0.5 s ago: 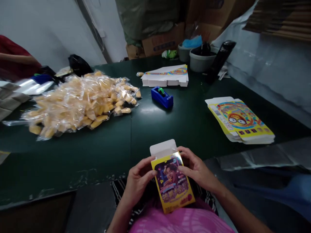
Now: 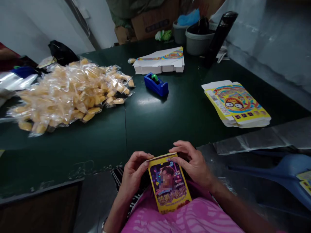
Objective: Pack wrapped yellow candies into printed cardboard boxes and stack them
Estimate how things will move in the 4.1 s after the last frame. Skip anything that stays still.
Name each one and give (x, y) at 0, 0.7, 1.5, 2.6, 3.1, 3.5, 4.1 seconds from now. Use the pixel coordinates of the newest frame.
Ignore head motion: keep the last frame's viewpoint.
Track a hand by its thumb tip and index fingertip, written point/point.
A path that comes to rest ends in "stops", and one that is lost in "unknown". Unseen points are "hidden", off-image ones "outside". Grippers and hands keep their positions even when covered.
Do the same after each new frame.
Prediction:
yellow printed candy box: (169, 183) (171, 183) (163, 164) hidden (142, 131) (148, 135) (146, 135)
left hand: (149, 161)/(148, 159) (162, 157)/(159, 162) (152, 156)/(153, 157) unknown
right hand: (172, 157)/(173, 149) (178, 155)/(180, 157) (169, 87)/(169, 89) (160, 86)/(161, 87) (164, 115)/(169, 121) (154, 137)/(159, 142) (150, 132)/(157, 135)

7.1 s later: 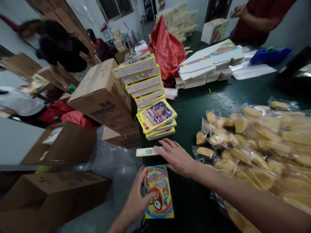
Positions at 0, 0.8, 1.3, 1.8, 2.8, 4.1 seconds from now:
yellow printed candy box: (158, 192) (151, 169) (151, 169) (151, 169) (175, 158) (153, 101)
yellow printed candy box: (149, 152) (151, 102) (150, 102) (155, 108) stops
left hand: (153, 187)/(149, 167) (135, 117)/(131, 109) (161, 130)/(164, 129) (150, 176)/(149, 175) (139, 139)/(141, 129) (153, 108)/(157, 100)
right hand: (168, 160)/(156, 146) (163, 99)/(167, 96) (162, 102)/(165, 97) (176, 186)/(178, 189) (197, 179)/(199, 156) (154, 129)/(157, 129)

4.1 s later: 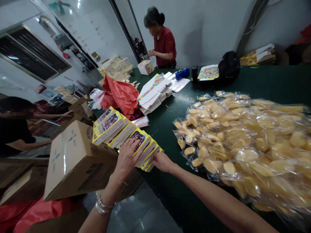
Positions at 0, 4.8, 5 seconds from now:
pile of wrapped yellow candies: (245, 146) outside outside

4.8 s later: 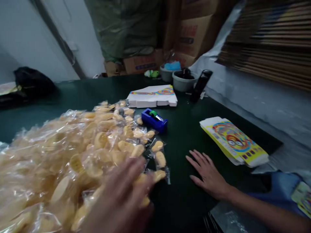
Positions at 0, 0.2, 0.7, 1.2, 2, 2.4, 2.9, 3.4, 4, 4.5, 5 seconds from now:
yellow printed candy box: (233, 140) (233, 140) (238, 140) (231, 140) (210, 194) (220, 200) outside outside outside outside outside
pile of wrapped yellow candies: (78, 165) (102, 153) (55, 210) stops
left hand: (144, 197)/(148, 175) (152, 199)/(166, 185) (158, 207)/(170, 193) (237, 210)/(248, 200) (196, 194)/(194, 188) (194, 193)/(192, 191) outside/(166, 209) outside outside outside outside
right hand: (189, 173)/(183, 155) (171, 191)/(167, 156) (234, 140)/(237, 132) (232, 134)/(232, 133) (209, 190)/(206, 185) (210, 201)/(196, 188) outside/(197, 190) outside outside outside outside

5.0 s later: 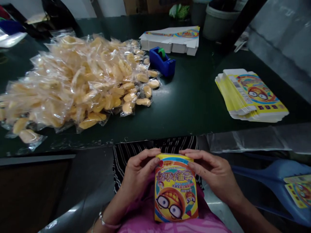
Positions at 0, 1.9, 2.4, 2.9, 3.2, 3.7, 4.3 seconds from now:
yellow printed candy box: (175, 189) hidden (147, 125) (170, 120) (164, 116) (181, 127) (183, 121)
right hand: (188, 160)/(185, 157) (170, 62)/(170, 64) (171, 62)/(170, 66) (191, 130)/(186, 137) (182, 120)/(179, 129) (175, 127)/(182, 129) (195, 126)/(190, 109)

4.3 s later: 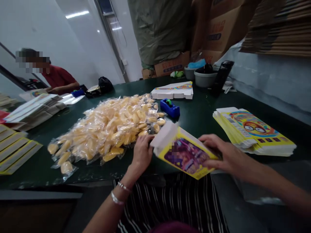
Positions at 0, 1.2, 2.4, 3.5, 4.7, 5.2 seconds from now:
yellow printed candy box: (187, 154) (192, 148) (196, 148) (195, 146) (179, 223) (181, 213)
wrapped yellow candy: hidden (162, 121) (172, 146) hidden hidden hidden
left hand: (157, 141)/(159, 139) (162, 127)/(165, 124) (169, 133)/(173, 135) (184, 139)/(185, 137) (160, 199)/(162, 191) (163, 190)/(164, 190)
right hand: (197, 158)/(191, 143) (202, 161)/(190, 139) (206, 161)/(195, 139) (201, 159)/(193, 138) (187, 199)/(184, 188) (189, 194)/(187, 190)

